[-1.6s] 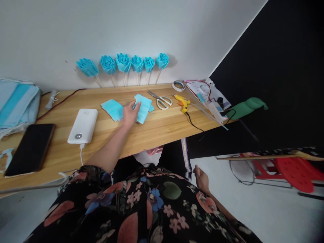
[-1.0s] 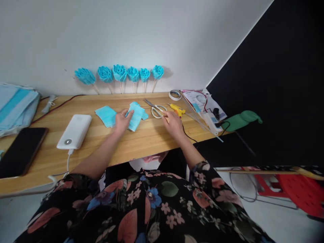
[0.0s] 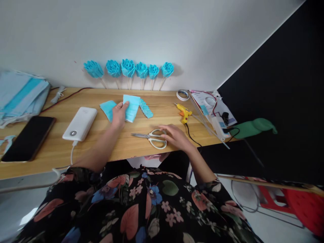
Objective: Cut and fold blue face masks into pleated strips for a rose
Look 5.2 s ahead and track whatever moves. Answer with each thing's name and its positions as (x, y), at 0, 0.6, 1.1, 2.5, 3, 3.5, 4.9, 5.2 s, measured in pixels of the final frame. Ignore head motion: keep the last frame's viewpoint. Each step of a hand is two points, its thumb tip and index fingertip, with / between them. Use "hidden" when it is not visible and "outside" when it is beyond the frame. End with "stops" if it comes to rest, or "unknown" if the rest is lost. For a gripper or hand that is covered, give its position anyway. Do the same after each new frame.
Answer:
blue pleated face mask piece: (131, 108) (129, 107) (135, 110) (142, 106) (143, 104) stops
small bunch of folded blue mask strips: (146, 109) (146, 108) (146, 97) stops
left hand: (128, 101)/(128, 105) (127, 100)/(127, 102) (133, 103)/(132, 108) stops
right hand: (161, 134)/(158, 126) (146, 106)/(147, 106) (155, 98)/(152, 96) (152, 96)/(151, 100) (153, 95)/(153, 99) stops

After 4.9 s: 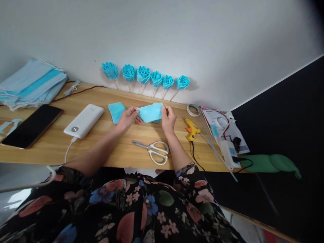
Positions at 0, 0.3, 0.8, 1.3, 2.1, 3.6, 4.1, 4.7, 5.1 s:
blue pleated face mask piece: (150, 113) (152, 113) (149, 116) (143, 127) (143, 118) (144, 123) (149, 116) (148, 114) (149, 113)
left hand: (142, 109)/(139, 111) (144, 110)/(140, 112) (139, 110)/(137, 105) (148, 118)/(144, 119) (142, 110)/(143, 112) (147, 116)/(143, 118) (144, 113)/(139, 115) (141, 111)/(137, 110) (141, 110)/(138, 108)
right hand: (163, 107)/(161, 111) (165, 106)/(163, 110) (161, 107)/(159, 111) (149, 115)/(148, 117) (144, 120)/(150, 125) (150, 114)/(151, 117) (161, 107)/(164, 116) (159, 108)/(159, 113) (159, 107)/(158, 110)

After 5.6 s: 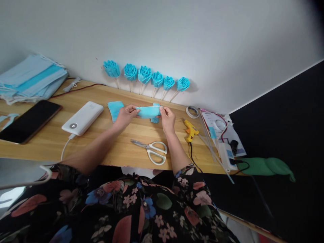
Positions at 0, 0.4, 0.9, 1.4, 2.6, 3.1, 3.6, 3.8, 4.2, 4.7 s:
left hand: (142, 110)/(137, 110) (143, 110)/(137, 110) (143, 111)/(139, 110) (147, 116)/(144, 118) (145, 113)/(140, 115) (144, 112)/(138, 115) (144, 111)/(137, 114) (143, 110)/(137, 113) (140, 106)/(134, 110) (141, 107)/(136, 110)

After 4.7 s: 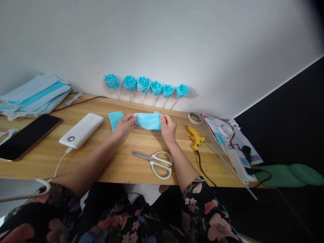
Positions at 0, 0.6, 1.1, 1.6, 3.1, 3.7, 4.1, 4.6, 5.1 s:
blue pleated face mask piece: (149, 122) (153, 122) (153, 122) (152, 121) (144, 136) (141, 119) (141, 118) (141, 118) (148, 125)
left hand: (141, 115)/(136, 119) (145, 119)/(140, 122) (144, 119)/(141, 122) (143, 118)/(139, 121) (150, 130)/(148, 129) (139, 113)/(140, 114) (138, 112)/(138, 117) (139, 114)/(139, 116) (148, 122)/(145, 123)
right hand: (162, 115)/(160, 121) (167, 114)/(164, 120) (167, 113)/(163, 118) (167, 113)/(163, 117) (148, 123)/(146, 120) (144, 127)/(147, 130) (146, 125)/(153, 131) (145, 126)/(146, 126) (153, 118)/(154, 123)

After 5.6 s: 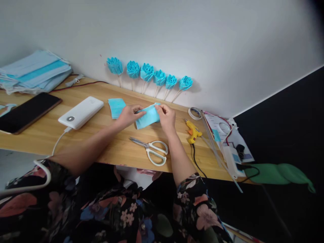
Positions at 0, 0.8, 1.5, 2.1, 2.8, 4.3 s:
blue pleated face mask piece: (148, 117) (152, 109) (152, 109) (152, 109) (152, 110) (147, 107)
left hand: (146, 113)/(144, 113) (143, 107)/(138, 107) (144, 106)/(138, 109) (143, 105)/(140, 109) (145, 104)/(142, 107) (144, 106)/(143, 106)
right hand: (157, 105)/(157, 112) (166, 102)/(164, 108) (166, 102)/(165, 108) (167, 102)/(166, 109) (166, 103)/(164, 109) (158, 105)/(157, 114)

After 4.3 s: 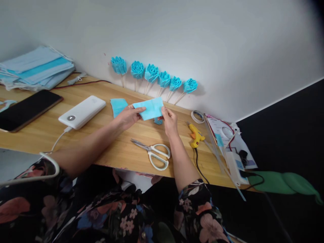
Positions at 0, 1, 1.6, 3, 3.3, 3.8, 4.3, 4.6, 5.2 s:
blue pleated face mask piece: (150, 109) (156, 110) (155, 109) (157, 115) (153, 117) (146, 121) (147, 121) (146, 125) (149, 126)
left hand: (148, 108)/(147, 107) (147, 107)/(142, 109) (146, 106)/(142, 110) (149, 111)/(147, 114) (145, 99)/(150, 109) (152, 115)/(148, 115) (150, 110)/(145, 109) (152, 117)/(146, 116) (151, 121)/(145, 121)
right hand: (162, 107)/(160, 116) (169, 105)/(171, 116) (166, 106)/(167, 114) (169, 105)/(166, 113) (164, 106)/(160, 111) (150, 112)/(151, 109) (150, 112)/(152, 106) (149, 115)/(149, 106) (149, 119)/(148, 108)

